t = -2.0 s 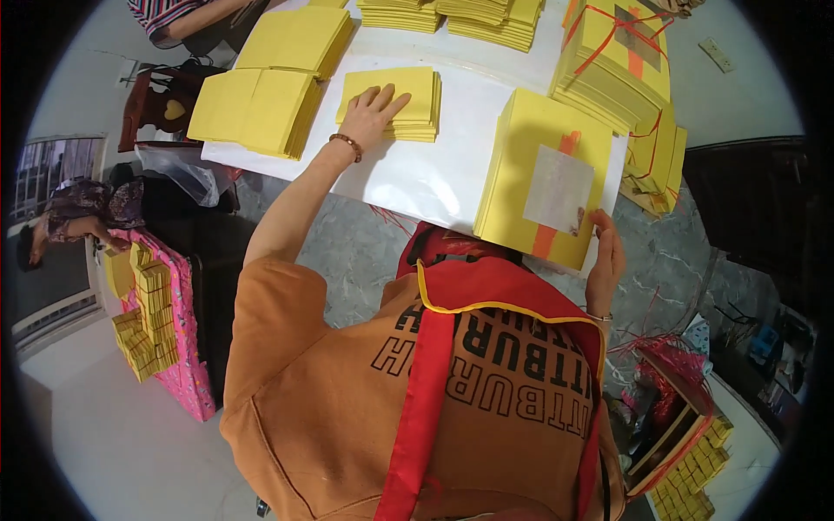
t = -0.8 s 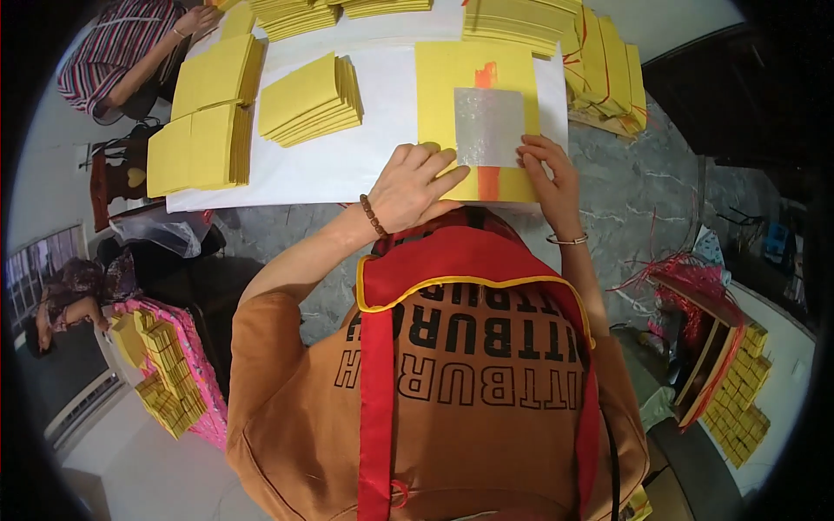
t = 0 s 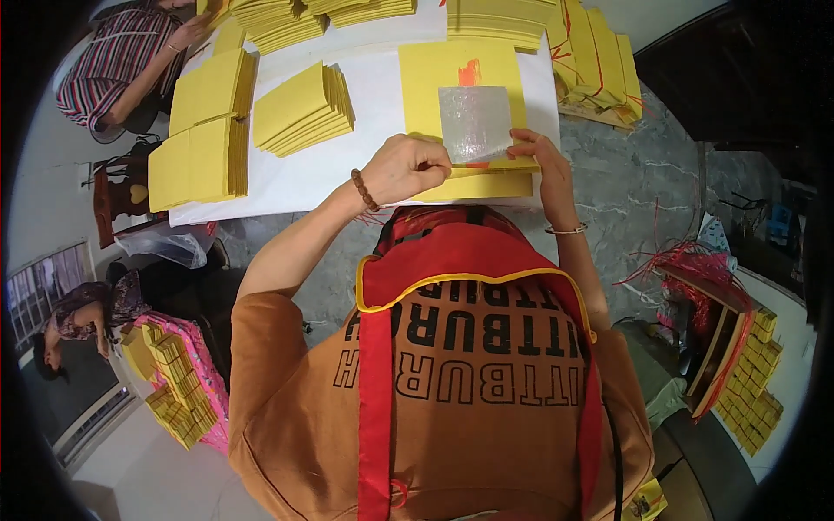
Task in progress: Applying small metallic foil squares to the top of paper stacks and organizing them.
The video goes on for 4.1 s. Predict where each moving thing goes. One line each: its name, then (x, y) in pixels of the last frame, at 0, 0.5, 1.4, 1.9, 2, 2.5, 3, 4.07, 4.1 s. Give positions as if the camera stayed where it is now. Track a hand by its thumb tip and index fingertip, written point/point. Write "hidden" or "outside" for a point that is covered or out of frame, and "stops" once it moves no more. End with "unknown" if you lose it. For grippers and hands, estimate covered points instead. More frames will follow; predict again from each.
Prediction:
yellow joss paper bunch with foil: (465, 112) (466, 110) (482, 149) (464, 120) (464, 119) (467, 117) (463, 119) (462, 117) (451, 111)
left hand: (440, 174)/(440, 172) (438, 166)/(440, 167) (422, 167)/(423, 152) (421, 127)/(427, 129) (422, 129)/(427, 131) (446, 132)/(452, 105) (474, 157)/(487, 131) (457, 141)/(473, 108) (443, 131)/(459, 98)
right hand: (541, 142)/(511, 152) (525, 156)/(512, 149) (508, 183)/(506, 164) (502, 141)/(514, 111) (501, 140)/(513, 111) (503, 141)/(515, 112) (498, 158)/(513, 123) (587, 136)/(576, 116) (590, 139)/(579, 120)

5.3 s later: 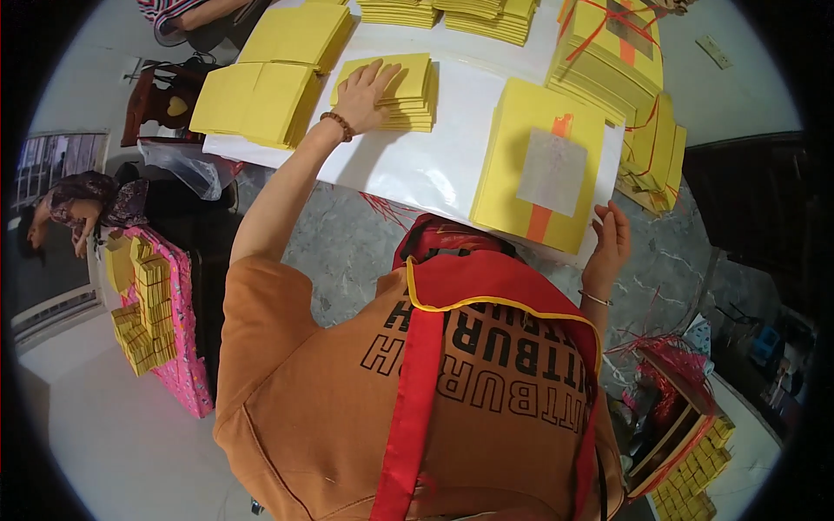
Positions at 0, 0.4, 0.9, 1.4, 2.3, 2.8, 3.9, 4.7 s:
left hand: (386, 110)/(398, 70) (505, 230)/(524, 206) (518, 203)/(516, 199) (514, 198)/(511, 202) (488, 185)/(518, 173) (494, 181)/(490, 177) (500, 152)/(495, 148) (528, 194)/(545, 163)
right hand: (610, 215)/(609, 202) (578, 211)/(574, 207) (598, 212)/(574, 209) (600, 212)/(577, 203) (574, 216)/(579, 207) (558, 217)/(563, 203) (562, 191)/(575, 169) (528, 205)/(556, 174)

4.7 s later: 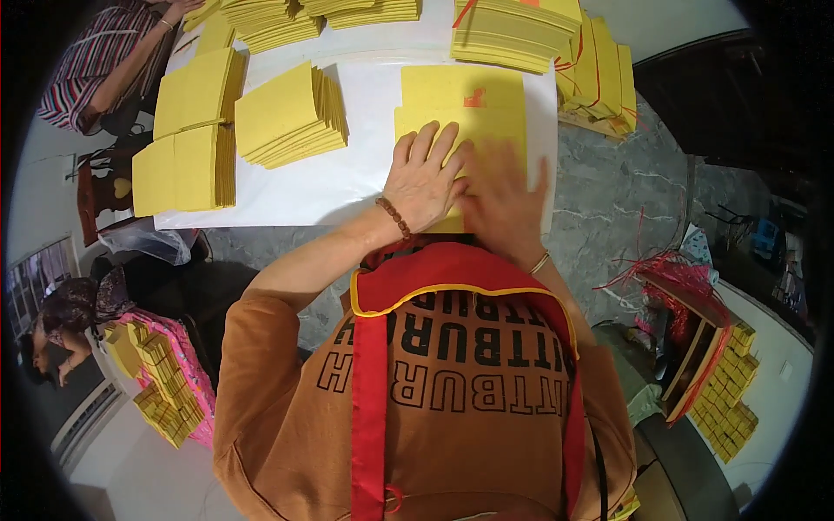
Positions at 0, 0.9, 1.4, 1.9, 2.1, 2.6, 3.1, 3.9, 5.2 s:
yellow joss paper bunch with foil: (461, 151) (457, 144) (270, 97) (293, 114) (288, 110) (274, 107) stops
left hand: (459, 182)/(467, 144) (462, 182)/(472, 152) (264, 120)/(271, 92) (294, 142)/(301, 108) (291, 145)/(295, 102) (417, 206)/(433, 176) (448, 213)/(447, 208) (440, 198)/(441, 199) (423, 161)/(421, 158)
right hand: (461, 194)/(481, 153) (547, 164)/(533, 127) (587, 171)/(570, 146) (562, 171)/(554, 151) (563, 169)/(556, 149) (526, 175)/(523, 155) (527, 171)/(516, 157) (535, 166)/(516, 154) (504, 177)/(508, 153)

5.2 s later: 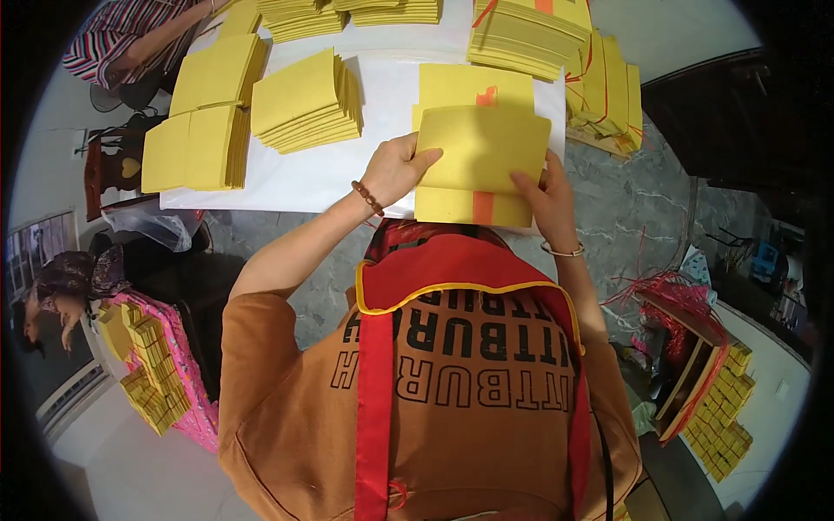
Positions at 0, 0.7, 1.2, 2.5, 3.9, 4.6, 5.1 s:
yellow joss paper bunch with foil: (482, 148) (474, 147) (473, 145) (468, 140) (291, 88) stops
yellow joss paper bunch with foil: hidden hidden hidden (489, 199) (489, 199) (480, 142) (480, 137)
left hand: (436, 153)/(434, 152) (434, 151)/(430, 140) (432, 134)/(421, 106) (454, 159)/(475, 130) (351, 140)/(368, 97) (468, 205)/(464, 198) (460, 195)/(460, 192)
right hand: (514, 174)/(518, 152) (510, 165)/(518, 144) (510, 162)/(520, 141) (575, 171)/(568, 151) (532, 183)/(530, 172) (535, 178)/(523, 171) (550, 175)/(526, 168)

